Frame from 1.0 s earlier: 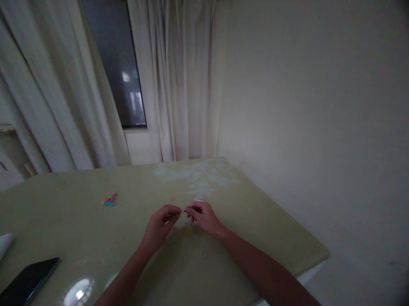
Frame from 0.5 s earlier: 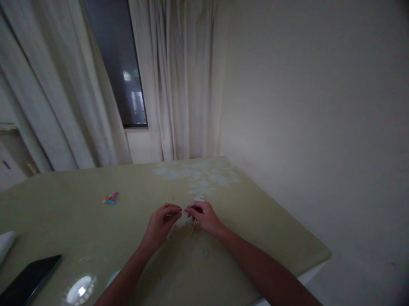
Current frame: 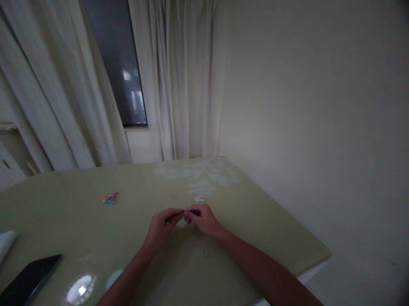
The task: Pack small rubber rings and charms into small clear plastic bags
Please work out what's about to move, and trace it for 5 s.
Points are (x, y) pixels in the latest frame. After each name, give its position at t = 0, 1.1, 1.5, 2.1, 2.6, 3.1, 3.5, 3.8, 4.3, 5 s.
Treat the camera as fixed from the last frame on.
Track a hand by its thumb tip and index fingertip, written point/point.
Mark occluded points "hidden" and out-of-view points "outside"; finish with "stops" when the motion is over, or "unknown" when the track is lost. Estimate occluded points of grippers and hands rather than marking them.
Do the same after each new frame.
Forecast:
left hand: (181, 215)/(185, 213) (178, 210)/(178, 210) (180, 214)/(184, 211) (181, 213)/(183, 212) (178, 209)/(177, 209) (177, 208)/(178, 208) (178, 209)/(178, 208) (177, 209)/(178, 208) (183, 215)/(185, 213) (182, 214)/(183, 214)
right hand: (183, 212)/(183, 218) (188, 223)/(189, 221) (188, 210)/(189, 211) (187, 210)/(188, 212) (195, 218)/(195, 217) (191, 220)/(191, 219) (188, 219)/(187, 216) (189, 219)/(189, 220) (186, 210)/(187, 212) (185, 208)/(184, 209)

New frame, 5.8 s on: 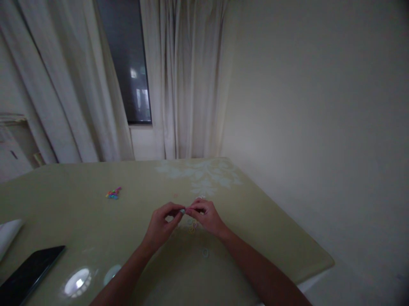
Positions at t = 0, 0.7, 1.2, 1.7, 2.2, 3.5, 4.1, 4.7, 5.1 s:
bunch of light blue rubber rings: (183, 212) (180, 211) (184, 215) (169, 200) (179, 211) (160, 211) hidden hidden hidden
left hand: (182, 212)/(185, 210) (181, 211)/(182, 210) (183, 215)/(188, 211) (170, 200)/(169, 197) (177, 211)/(180, 209) (156, 210)/(161, 212) (156, 216)/(159, 221) (181, 215)/(189, 212) (180, 216)/(185, 214)
right hand: (185, 211)/(185, 212) (189, 215)/(189, 215) (185, 210)/(186, 214) (178, 227)/(178, 225) (189, 208)/(189, 212) (188, 207)/(191, 211) (187, 209)/(189, 213) (183, 212)/(183, 216) (182, 212)/(183, 215)

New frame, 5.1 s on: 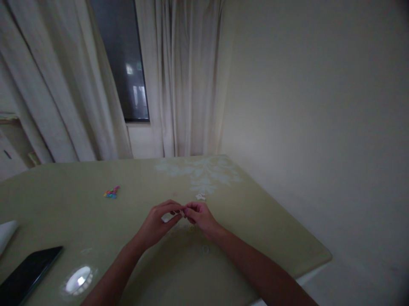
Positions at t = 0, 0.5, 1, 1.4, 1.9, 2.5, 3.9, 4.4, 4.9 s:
bunch of pink rubber rings: (183, 212) (177, 207) (176, 206) (183, 210) (176, 204) hidden (183, 215) (183, 214) (167, 215)
left hand: (180, 214)/(185, 212) (176, 207)/(179, 205) (177, 207)/(179, 205) (181, 210)/(185, 207) (176, 205)/(178, 204) (162, 217)/(167, 219) (183, 215)/(184, 216) (183, 213)/(183, 213) (165, 212)/(169, 215)
right hand: (182, 210)/(183, 213) (173, 233)/(174, 228) (177, 233)/(176, 232) (188, 203)/(189, 208) (187, 203)/(189, 206) (195, 220)/(194, 220) (191, 209)/(191, 208) (185, 213)/(186, 214) (189, 224)/(189, 222)

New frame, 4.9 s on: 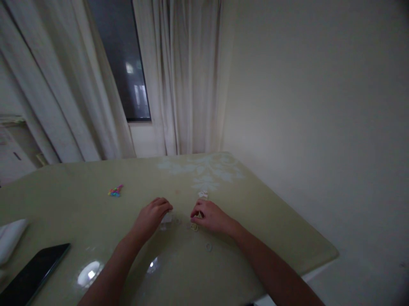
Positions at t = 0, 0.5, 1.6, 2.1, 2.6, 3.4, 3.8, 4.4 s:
bunch of yellow rubber rings: (195, 228) (195, 228) (195, 228) (195, 228) (202, 245) (199, 245) (195, 229) (190, 207)
left hand: (168, 209)/(172, 212) (168, 214)/(175, 214) (182, 219)/(189, 222) (184, 214)/(190, 213) (184, 224)/(186, 228) (185, 224)/(187, 224) (187, 217)/(190, 217) (186, 208)/(190, 206)
right hand: (192, 221)/(192, 219) (195, 227)/(193, 222) (196, 228)/(193, 227) (197, 224)/(194, 223) (202, 243)/(200, 242) (201, 245)/(198, 242) (199, 243)/(200, 238) (195, 206)/(196, 207)

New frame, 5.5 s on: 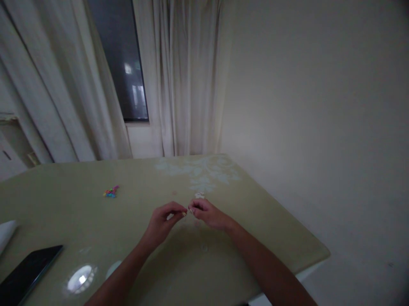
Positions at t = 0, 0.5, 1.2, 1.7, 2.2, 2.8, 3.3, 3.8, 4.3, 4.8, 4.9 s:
bunch of yellow rubber rings: (185, 213) (189, 213) (186, 214) (175, 203) (158, 211) hidden hidden hidden hidden hidden hidden
left hand: (184, 211)/(185, 212) (188, 213)/(188, 213) (186, 214)/(187, 212) (175, 203)/(175, 203) (160, 210)/(163, 214) (155, 219)/(159, 220) (154, 218)/(161, 219) (156, 217)/(161, 222) (164, 210)/(168, 213) (179, 225)/(184, 225) (181, 225)/(183, 227)
right hand: (189, 210)/(192, 214) (189, 210)/(189, 214) (186, 210)/(190, 214) (188, 205)/(189, 208) (195, 218)/(195, 217) (198, 225)/(196, 224) (199, 214)/(199, 215) (199, 216)/(197, 216) (195, 223)/(194, 221) stops

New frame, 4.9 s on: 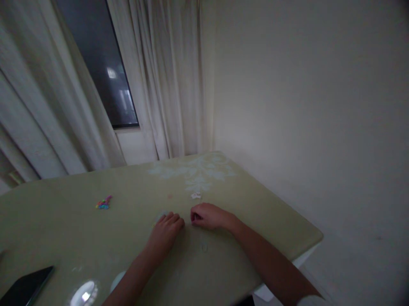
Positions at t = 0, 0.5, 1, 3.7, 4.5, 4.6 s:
pale blue rubber ring: (204, 248) (203, 249) (187, 215) (162, 204) hidden hidden
left hand: (180, 228)/(182, 230) (179, 227)/(182, 228) (185, 215)/(185, 214) (164, 205)/(163, 203) (160, 222)/(167, 222) (160, 217)/(166, 216)
right hand: (195, 226)/(193, 223) (203, 250)/(202, 248) (188, 218)/(187, 215) unknown

